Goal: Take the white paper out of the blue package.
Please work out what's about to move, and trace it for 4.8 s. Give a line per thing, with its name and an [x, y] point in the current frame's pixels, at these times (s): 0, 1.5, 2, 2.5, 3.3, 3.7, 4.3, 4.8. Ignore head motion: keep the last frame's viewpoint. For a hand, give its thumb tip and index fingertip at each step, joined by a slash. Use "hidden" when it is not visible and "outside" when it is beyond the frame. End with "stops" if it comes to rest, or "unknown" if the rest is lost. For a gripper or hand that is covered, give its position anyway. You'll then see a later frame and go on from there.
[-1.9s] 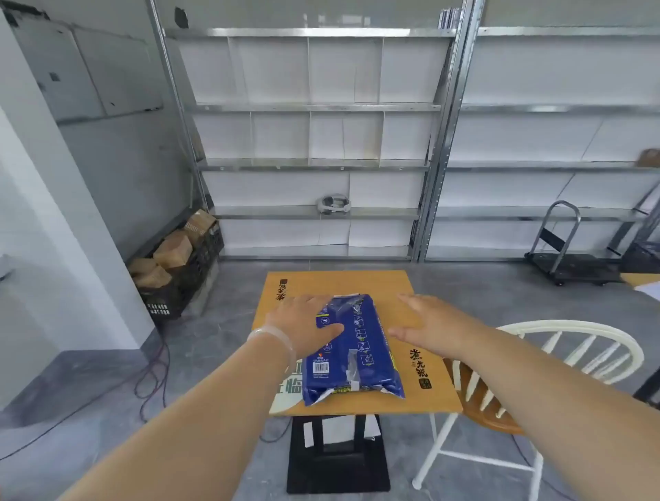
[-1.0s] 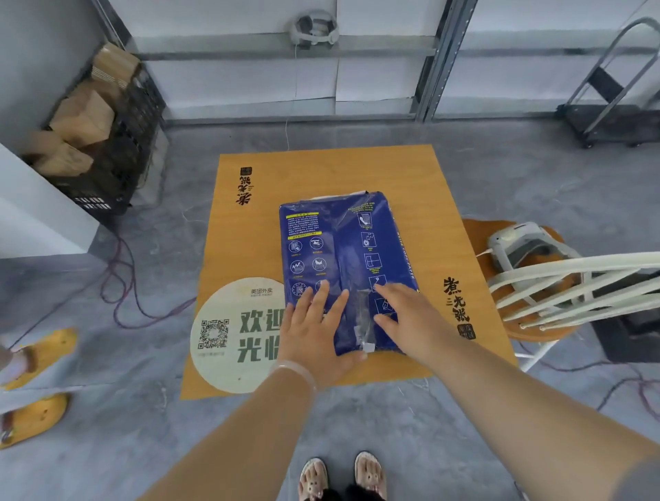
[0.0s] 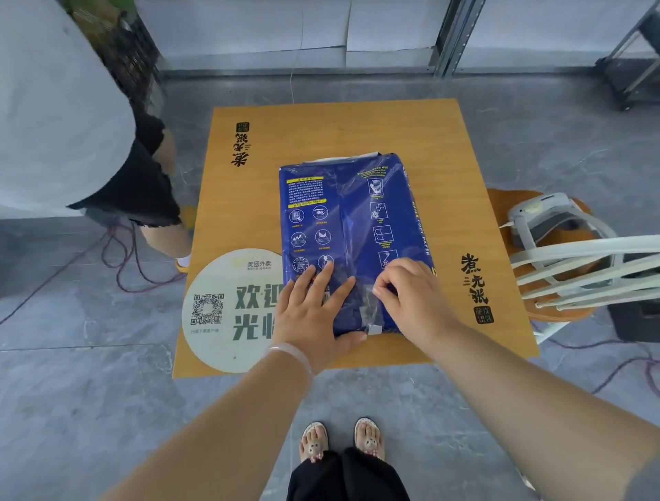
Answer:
blue paper package: [353, 241] [354, 251] [356, 254] [355, 251] stops
left hand: [367, 328]/[353, 270] [348, 317]/[353, 265] [317, 272]/[311, 269] [310, 302]/[332, 255] [318, 299]/[309, 260] [341, 336]/[335, 299] [320, 310]/[300, 309] [309, 313]/[296, 319]
right hand: [375, 287]/[379, 291] [380, 306]/[367, 265] [442, 265]/[429, 260] [450, 282]/[435, 258] [402, 298]/[402, 264] [395, 343]/[387, 295] [425, 299]/[429, 302] [420, 300]/[435, 317]

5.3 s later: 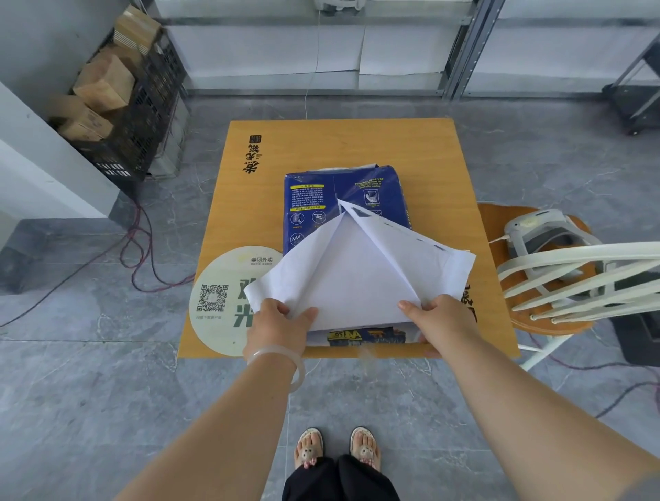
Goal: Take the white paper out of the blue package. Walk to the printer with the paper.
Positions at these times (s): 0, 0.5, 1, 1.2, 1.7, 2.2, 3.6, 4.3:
stack of white paper: [356, 277] [358, 295] [359, 301] [358, 307] [362, 318] [363, 327] [372, 500] hidden
left hand: [313, 305]/[288, 312] [304, 326]/[287, 334] [301, 333]/[291, 336] [302, 343]/[292, 343] [309, 352]/[305, 355] [313, 353]/[311, 352] [288, 420]/[296, 440] unknown
right hand: [400, 299]/[419, 313] [403, 323]/[414, 327] [408, 328]/[414, 328] [409, 341]/[412, 339] [412, 345]/[413, 350] [415, 345]/[412, 352] [449, 417]/[442, 411] unknown

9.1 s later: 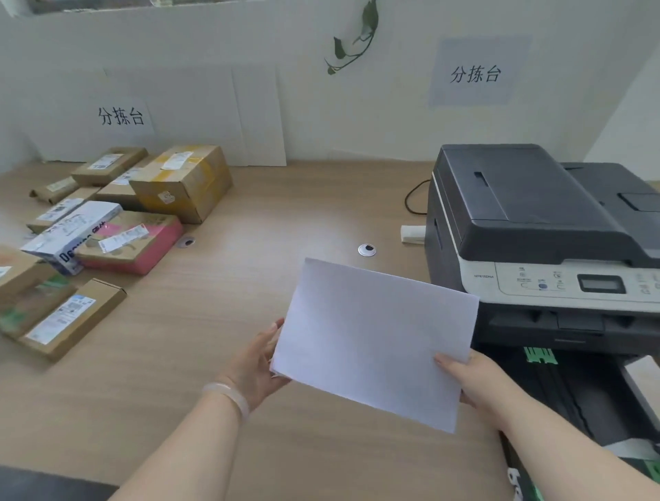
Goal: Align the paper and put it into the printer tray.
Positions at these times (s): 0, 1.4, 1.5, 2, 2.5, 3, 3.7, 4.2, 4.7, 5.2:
stack of white paper: [377, 341] [333, 279] [332, 278] [390, 312] [382, 374] [389, 336] [445, 269] [623, 352] outside [617, 467]
left hand: [284, 327]/[291, 322] [298, 320]/[296, 320] [302, 320]/[302, 320] [309, 329]/[310, 324] [344, 366]/[345, 359] [353, 349]/[357, 351] [394, 261]/[399, 263] [554, 317]/[556, 323] [617, 469]/[599, 465] [564, 439]/[556, 442]
right hand: [433, 358]/[427, 352] [420, 291]/[411, 287] [398, 296]/[389, 293] [420, 324]/[416, 320] [417, 368]/[410, 362] [422, 351]/[415, 347] [523, 251]/[509, 260] outside outside outside

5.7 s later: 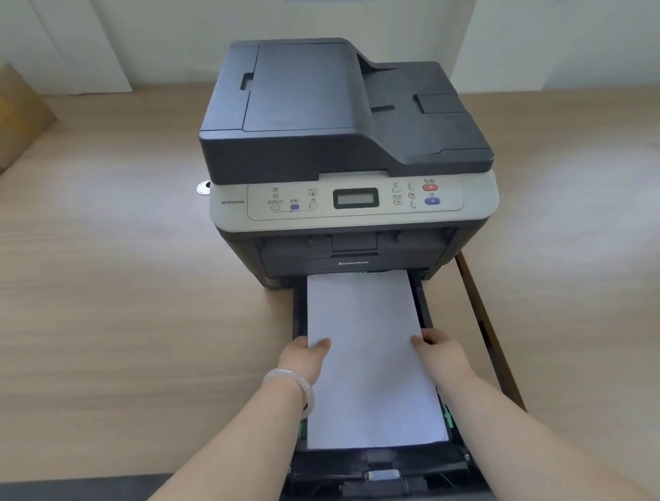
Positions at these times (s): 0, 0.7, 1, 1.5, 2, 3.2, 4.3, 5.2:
left hand: [326, 338]/[319, 345] [297, 375]/[297, 359] [304, 389]/[306, 358] [318, 394]/[312, 358] [321, 385]/[312, 362] [318, 399]/[311, 370] [309, 385]/[283, 349] [310, 386]/[284, 348]
right hand: [416, 336]/[416, 331] [449, 361]/[439, 347] [443, 374]/[435, 351] [441, 381]/[439, 362] [431, 376]/[437, 364] [433, 386]/[433, 361] [424, 382]/[446, 357] [426, 384]/[444, 353]

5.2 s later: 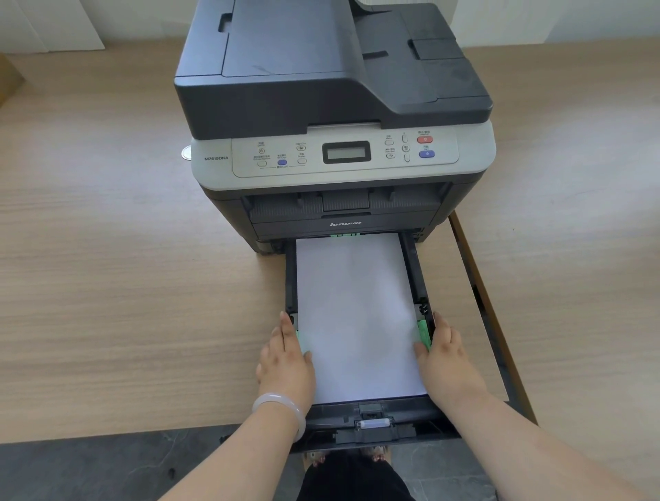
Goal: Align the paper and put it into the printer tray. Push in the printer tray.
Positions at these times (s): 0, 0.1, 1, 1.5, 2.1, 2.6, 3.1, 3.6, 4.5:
black printer paper tray: [360, 332] [360, 332] [360, 332] [361, 332] [361, 332] [361, 329] [355, 302] [351, 278] [347, 251]
left hand: [305, 346]/[277, 311] [313, 344]/[287, 304] [341, 453]/[324, 380] [320, 467]/[324, 384] [319, 472]/[324, 435] [328, 458]/[331, 401] [318, 391]/[303, 360] [308, 313]/[242, 248] [294, 241]/[233, 222]
right hand: [418, 341]/[436, 312] [419, 336]/[436, 302] [422, 450]/[400, 366] [444, 465]/[421, 425] [444, 459]/[418, 421] [438, 456]/[421, 417] [421, 390]/[413, 344] [413, 313]/[448, 248] [405, 239]/[436, 215]

